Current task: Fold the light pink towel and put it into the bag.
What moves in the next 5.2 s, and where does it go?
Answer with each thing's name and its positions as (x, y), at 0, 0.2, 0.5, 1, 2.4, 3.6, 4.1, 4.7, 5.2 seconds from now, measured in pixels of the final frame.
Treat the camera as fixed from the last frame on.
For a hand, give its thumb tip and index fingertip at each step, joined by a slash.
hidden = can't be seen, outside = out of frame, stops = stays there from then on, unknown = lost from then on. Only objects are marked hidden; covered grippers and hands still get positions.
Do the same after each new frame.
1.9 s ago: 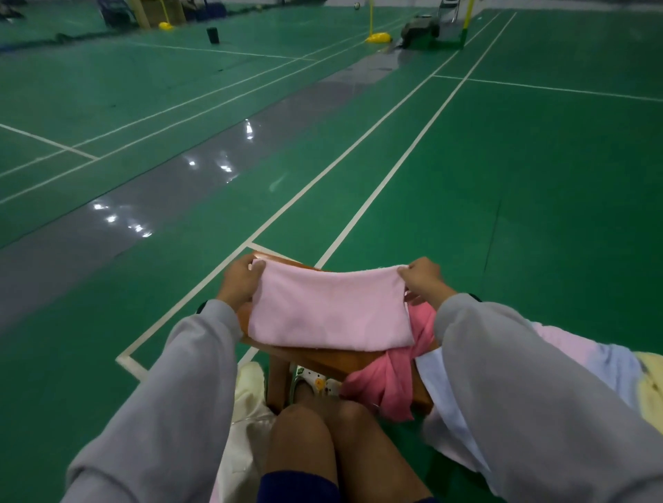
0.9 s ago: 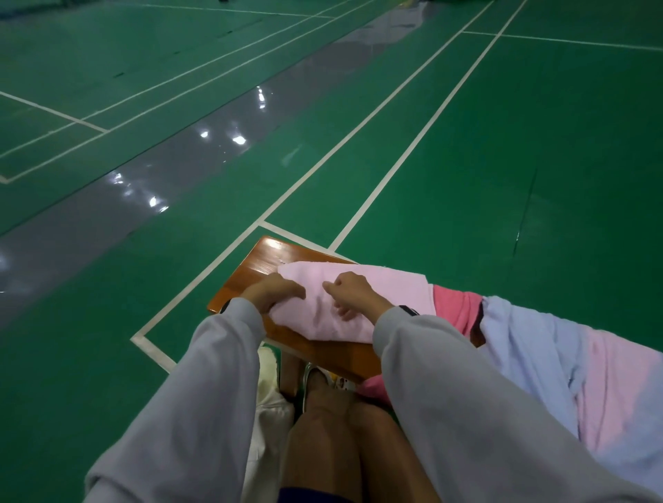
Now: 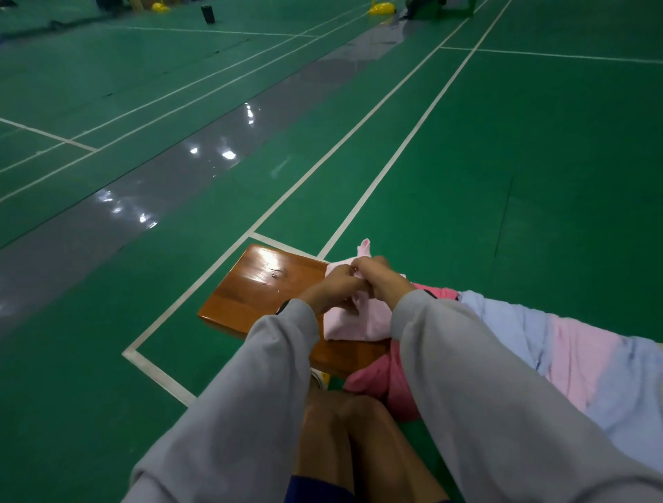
light pink towel: (357, 314) (366, 307) (374, 299) (375, 300) (305, 291) (323, 305) stops
coral pink towel: (385, 375) (385, 375) (385, 375) (385, 375) (385, 375) (403, 355) (411, 350) (432, 296) (475, 256)
left hand: (366, 293)/(370, 288) (386, 300)/(387, 295) (355, 290)/(349, 288) (369, 295)/(353, 294) (307, 284)/(305, 261) (414, 312)/(404, 330) (425, 279)/(424, 287) (372, 202)/(367, 204) (355, 168)/(352, 157)
right hand: (352, 268)/(354, 272) (379, 259)/(381, 277) (406, 285)/(408, 283) (380, 296)/(396, 294) (313, 282)/(329, 258) (427, 315)/(432, 303) (436, 279)/(416, 300) (508, 237)/(505, 239) (550, 152)/(551, 154)

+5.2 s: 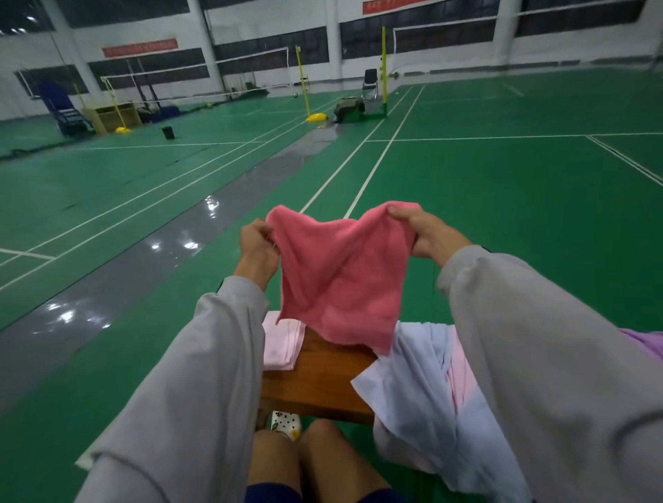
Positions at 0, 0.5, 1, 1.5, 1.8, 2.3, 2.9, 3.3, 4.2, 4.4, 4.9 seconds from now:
coral pink towel: (344, 278) (334, 271) (338, 282) (334, 293) (332, 284) (329, 263) (334, 275) (337, 262) stops
left hand: (272, 238)/(267, 231) (245, 227)/(244, 218) (257, 239)/(257, 226) (249, 254)/(256, 258) (241, 240)/(248, 239) (244, 224)/(250, 225) (253, 230)/(264, 230) (260, 216)/(260, 222) (265, 225)/(269, 223) (262, 227)/(269, 222) (261, 222)/(264, 220)
right hand: (384, 213)/(384, 214) (393, 201)/(411, 201) (395, 223)/(390, 217) (402, 232)/(397, 235) (405, 218)/(400, 219) (410, 198)/(404, 198) (415, 217)/(415, 214) (397, 199)/(405, 200) (416, 223)/(417, 218) (407, 220)/(415, 212) (409, 205)/(407, 203)

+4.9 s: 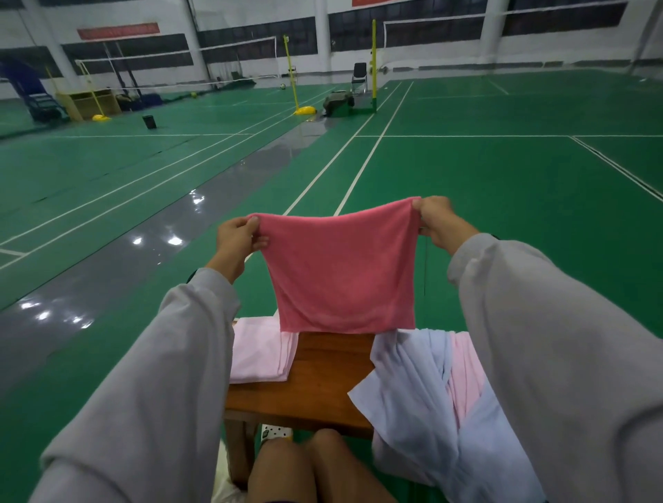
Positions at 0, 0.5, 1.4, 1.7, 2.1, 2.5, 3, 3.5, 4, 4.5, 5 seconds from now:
coral pink towel: (340, 270) (368, 331) (374, 432) (363, 383) (362, 379) (358, 390) (302, 393) (295, 384) (242, 319) (238, 327) (252, 334)
left hand: (255, 224)/(258, 222) (260, 262)/(261, 261) (275, 342)/(273, 354) (290, 340)/(286, 352) (315, 388)/(293, 388) (304, 386)/(288, 383) (286, 358)/(302, 384) (307, 369)/(299, 380) (241, 327)/(235, 327) (237, 339)/(231, 344) (259, 347)/(256, 327)
right hand: (413, 208)/(411, 206) (434, 243)/(432, 242) (426, 334)/(425, 336) (417, 332)/(422, 339) (407, 365)/(411, 365) (392, 348)/(398, 341) (295, 357)/(298, 369) (320, 370)/(331, 372) (274, 325)/(285, 328) (282, 352)/(288, 348) (301, 350)/(308, 353)

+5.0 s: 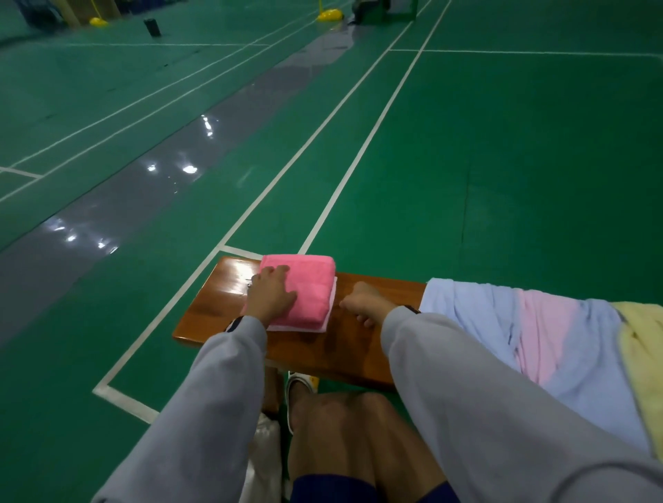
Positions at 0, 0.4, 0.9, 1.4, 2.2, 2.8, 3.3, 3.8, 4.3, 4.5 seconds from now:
coral pink towel: (300, 289) (340, 315) stops
light blue towel: (461, 309) (461, 309) (470, 358) (483, 292) (449, 234) (440, 241) (439, 230) (438, 218) (420, 239) (413, 230)
left hand: (293, 294)/(288, 271) (395, 307)/(402, 296) (484, 340)/(471, 345) (466, 244)/(481, 257) (391, 198)/(405, 196) (378, 220)/(384, 214) (346, 144)/(357, 169) (346, 179)/(365, 164) (330, 158)/(340, 164) (326, 168)/(343, 157)
right hand: (342, 300)/(350, 304) (399, 303)/(394, 303) (470, 339)/(492, 322) (534, 218)/(515, 240) (542, 194)/(559, 182) (518, 182)/(502, 195) (555, 134)/(535, 140) (544, 145)/(548, 145) (527, 200)/(510, 174) (557, 124)/(509, 155)

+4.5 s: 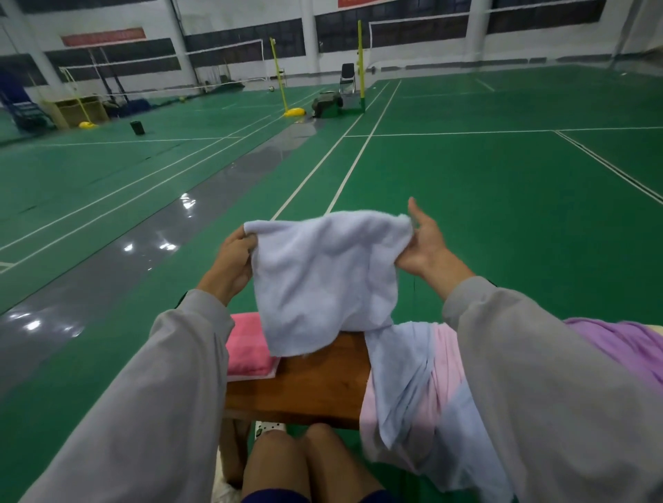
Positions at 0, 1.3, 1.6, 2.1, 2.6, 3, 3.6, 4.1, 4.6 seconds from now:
light blue towel: (323, 280) (330, 267) (341, 263) (336, 283) (337, 264) (338, 254) (332, 260) (339, 261) (340, 272)
left hand: (257, 242)/(268, 233) (258, 202)/(258, 205) (258, 214)/(265, 205) (252, 223)/(261, 225) (239, 217)/(245, 216) (267, 219)/(266, 217) (258, 207)/(253, 208) (247, 221)/(259, 220) (255, 224)/(257, 222)
right hand: (392, 206)/(378, 224) (404, 197)/(411, 202) (424, 211)/(407, 192) (430, 229)/(426, 233) (431, 202)/(422, 204) (419, 208)/(413, 199) (412, 208)/(415, 199) (426, 199)/(416, 203) (419, 224)/(425, 210)

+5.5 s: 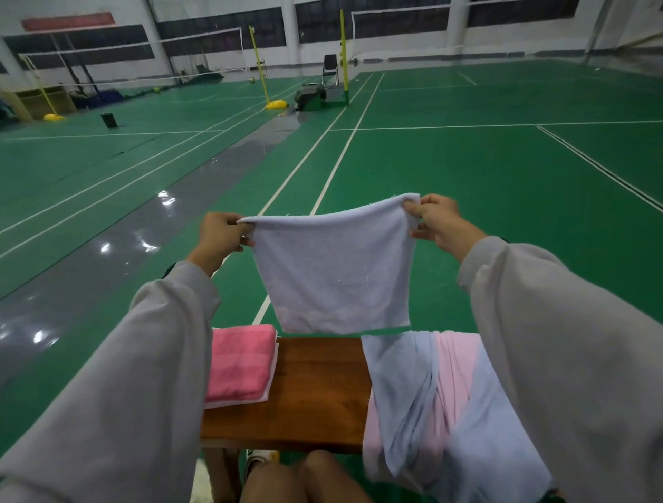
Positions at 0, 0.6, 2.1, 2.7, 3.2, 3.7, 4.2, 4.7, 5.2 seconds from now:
light blue towel: (334, 269) (334, 250) (355, 381) (355, 381) (341, 382) (310, 389) (312, 386) (304, 377) (228, 337)
left hand: (245, 231)/(250, 230) (237, 211)/(240, 210) (280, 349)/(276, 356) (315, 386)/(294, 378) (293, 390)/(281, 385) (292, 342)/(307, 368) (290, 376)/(269, 386) (302, 367)/(300, 376) (203, 325)/(200, 335)
right hand: (402, 203)/(413, 207) (425, 191)/(422, 197) (423, 334)/(425, 342) (387, 364)/(403, 366) (381, 355)/(396, 343) (288, 375)/(293, 379) (324, 372)/(341, 365) (318, 360)/(323, 360) (250, 346)/(255, 343)

